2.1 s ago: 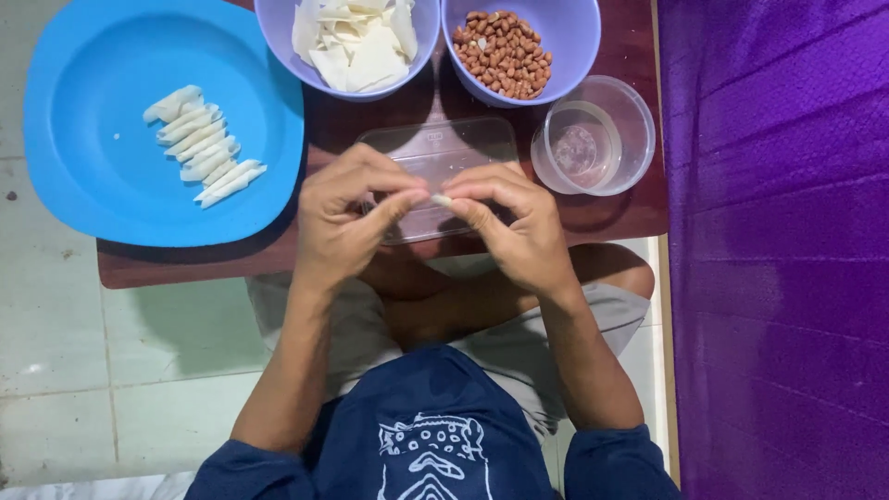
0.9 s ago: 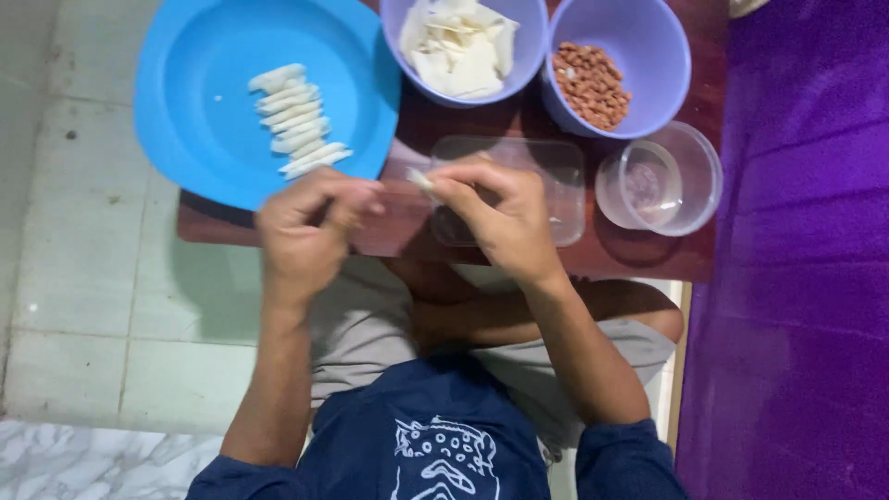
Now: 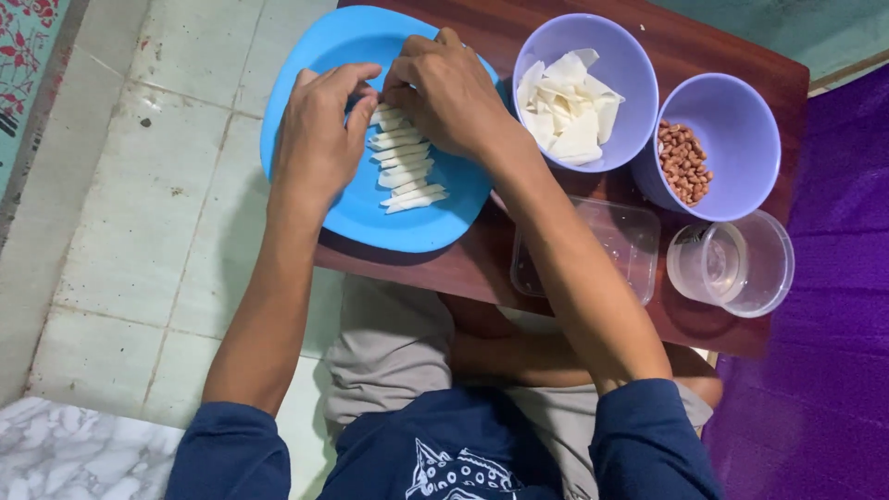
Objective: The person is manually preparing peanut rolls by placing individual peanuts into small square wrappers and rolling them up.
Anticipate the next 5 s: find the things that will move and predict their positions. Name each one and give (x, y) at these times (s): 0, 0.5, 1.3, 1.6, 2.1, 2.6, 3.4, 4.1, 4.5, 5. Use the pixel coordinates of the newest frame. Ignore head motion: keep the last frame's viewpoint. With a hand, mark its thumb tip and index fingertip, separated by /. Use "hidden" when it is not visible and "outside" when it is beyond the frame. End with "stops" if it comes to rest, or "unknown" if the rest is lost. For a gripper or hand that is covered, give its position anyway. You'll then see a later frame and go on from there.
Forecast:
left hand: (370, 102)/(373, 67) (370, 104)/(373, 69) (363, 95)/(370, 66) (367, 98)/(377, 69) (550, 240)/(567, 221) (589, 223)/(605, 197) (586, 295)/(588, 244) (580, 291)/(587, 243) (578, 292)/(587, 242) (580, 320)/(575, 251)
right hand: (398, 90)/(400, 93) (402, 95)/(402, 96) (419, 84)/(419, 85) (470, 120)/(467, 121) (602, 218)/(598, 198) (611, 296)/(611, 280) (612, 298)/(626, 263) (584, 327)/(618, 279) (590, 299)/(624, 246) (583, 297)/(611, 246)

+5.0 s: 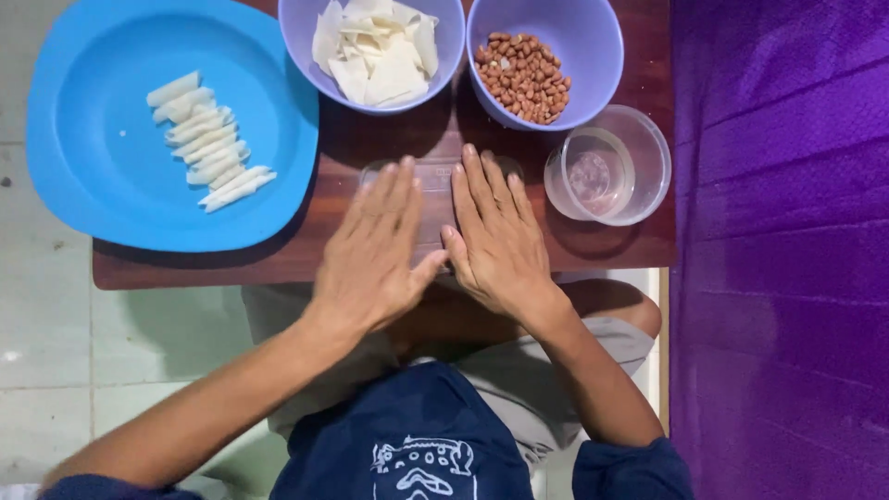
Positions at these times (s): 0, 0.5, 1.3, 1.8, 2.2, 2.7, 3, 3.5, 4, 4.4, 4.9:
left hand: (444, 252)/(418, 181) (423, 234)/(401, 169) (429, 246)/(417, 181) (405, 233)/(416, 189) (334, 190)/(339, 206) (80, 53)/outside (118, 59)/(109, 7) (121, 68)/(110, 16) (112, 66)/(100, 13) (222, 75)/(229, 1) (288, 93)/(302, 34)
right hand: (445, 228)/(457, 166) (451, 231)/(459, 172) (445, 246)/(465, 177) (439, 238)/(443, 187) (364, 150)/(343, 125) (241, 124)/(197, 91) (225, 92)/(145, 27) (226, 89)/(119, 23) (208, 87)/(114, 25) (381, 83)/(338, 64) (403, 84)/(394, 60)

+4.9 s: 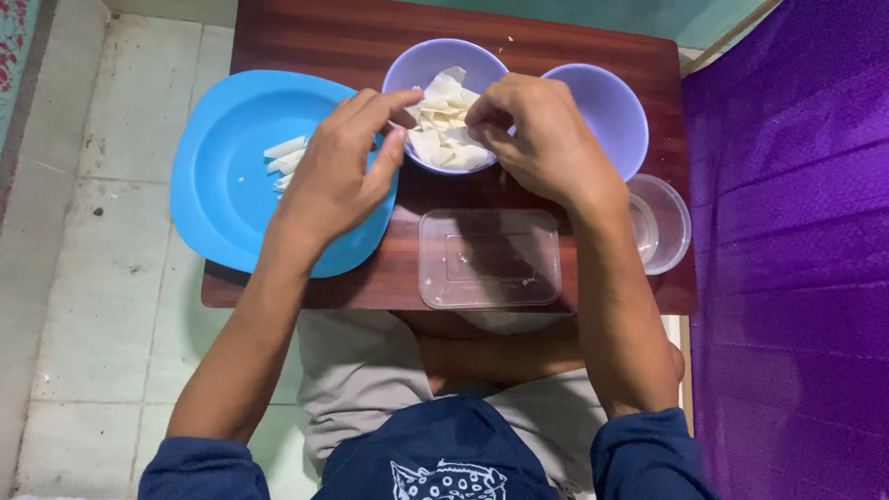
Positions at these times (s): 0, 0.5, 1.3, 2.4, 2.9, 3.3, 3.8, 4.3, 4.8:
flat triangular white wrapper: (469, 140) (520, 239) (530, 237) (521, 239) (516, 236) (512, 237) (506, 239) (517, 241) (506, 256)
left hand: (400, 137)/(418, 96) (510, 241)/(524, 235) (515, 247)/(521, 210) (518, 237)/(526, 224) (503, 228)/(519, 212) (503, 238)/(516, 218) (486, 238)/(506, 212) (510, 231)/(520, 203) (519, 251)/(511, 223)
right hand: (479, 135)/(475, 117) (530, 247)/(527, 236) (548, 239)/(547, 229) (528, 254)/(536, 232) (528, 249)/(518, 244) (525, 248)/(514, 241) (526, 248)/(520, 233) (532, 238)/(540, 216) (516, 264)/(534, 220)

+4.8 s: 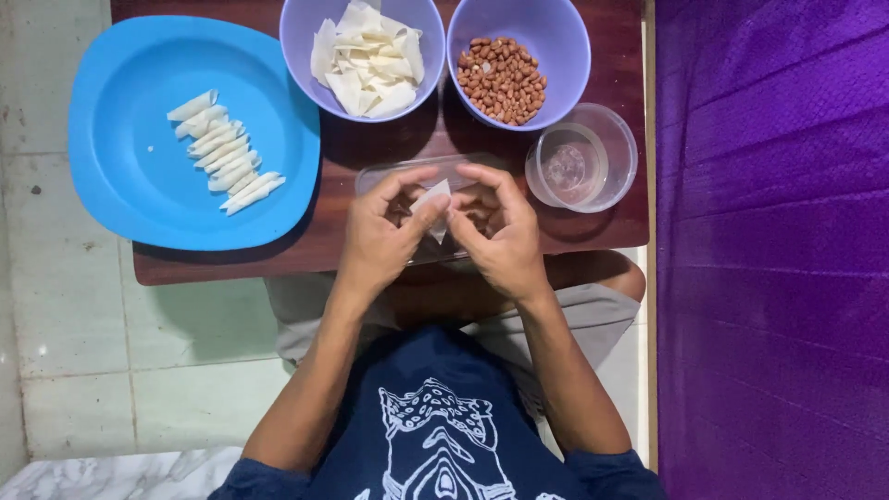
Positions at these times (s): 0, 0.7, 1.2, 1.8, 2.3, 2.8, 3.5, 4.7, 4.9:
flat triangular white wrapper: (435, 208) (451, 208) (454, 217) (456, 220) (459, 222) (464, 222) (459, 227) (471, 220) (474, 224)
left hand: (446, 202)/(436, 173) (442, 224)/(435, 191) (454, 227)/(450, 217) (454, 226)/(440, 222) (459, 234)/(445, 232) (459, 229)/(457, 218) (465, 241)/(451, 238) (468, 240)/(461, 234) (468, 242)/(461, 243)
right hand: (447, 216)/(461, 166) (461, 209)/(473, 171) (460, 218)/(471, 180) (462, 223)/(473, 188) (467, 224)/(476, 189) (475, 221)/(485, 189) (466, 236)/(471, 235) (478, 243)/(478, 249) (478, 236)/(482, 234)

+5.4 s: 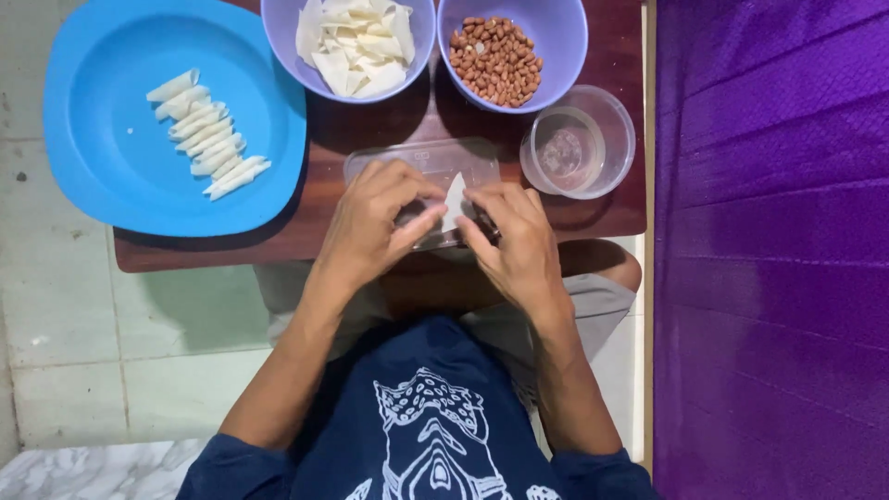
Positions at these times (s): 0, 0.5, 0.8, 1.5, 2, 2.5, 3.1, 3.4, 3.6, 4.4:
flat triangular white wrapper: (454, 203) (464, 193) (476, 216) (460, 224) (475, 198) (467, 203) (457, 214) (453, 210) (453, 207) (431, 230)
left hand: (446, 210)/(440, 198) (425, 200)/(432, 192) (441, 203)/(458, 210) (445, 228)/(447, 230) (455, 218)/(449, 213) (452, 214)/(443, 216) (443, 217)/(435, 224) (440, 220)/(430, 225) (442, 215)/(431, 220) (426, 212)/(428, 216)
right hand: (456, 221)/(460, 195) (477, 203)/(464, 187) (483, 215)/(477, 217) (461, 238)/(476, 171) (467, 215)/(503, 162) (465, 223)/(504, 172) (454, 229)/(489, 179) (451, 226)/(482, 177) (452, 222)/(477, 179) (440, 214)/(455, 178)

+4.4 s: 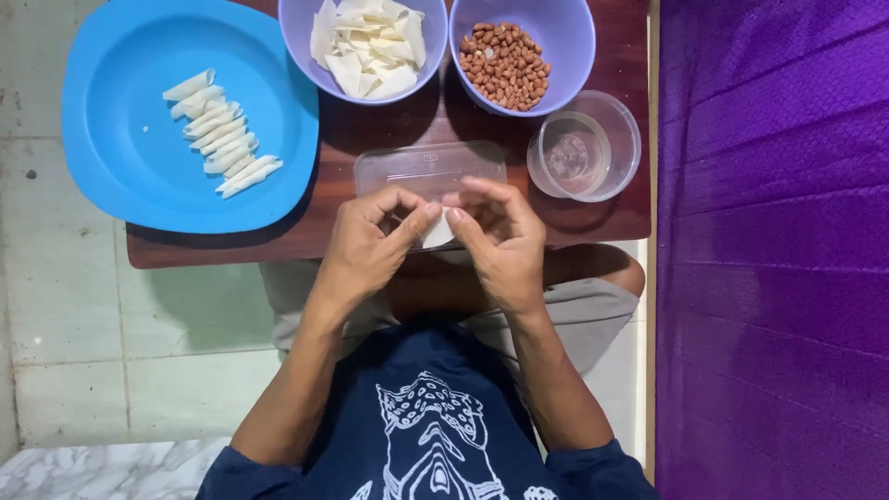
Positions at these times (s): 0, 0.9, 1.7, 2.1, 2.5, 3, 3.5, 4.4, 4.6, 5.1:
flat triangular white wrapper: (439, 229) (446, 182) (432, 191) (434, 191) (440, 199) stops
left hand: (435, 212)/(436, 216) (422, 180)/(424, 170) (434, 207)/(427, 194) (434, 207)/(426, 195) (479, 115)/(491, 103) (454, 87)/(481, 75) (457, 89)/(484, 75) (459, 89)/(486, 72) (455, 91)/(484, 69) (418, 198)/(434, 188)
right hand: (448, 214)/(464, 178) (455, 203)/(456, 182) (438, 214)/(437, 207) (441, 213)/(439, 209) (523, 110)/(518, 89) (499, 85)/(494, 51) (526, 72)/(513, 71) (516, 57)/(515, 44) (516, 53)/(523, 36) (467, 214)/(468, 202)

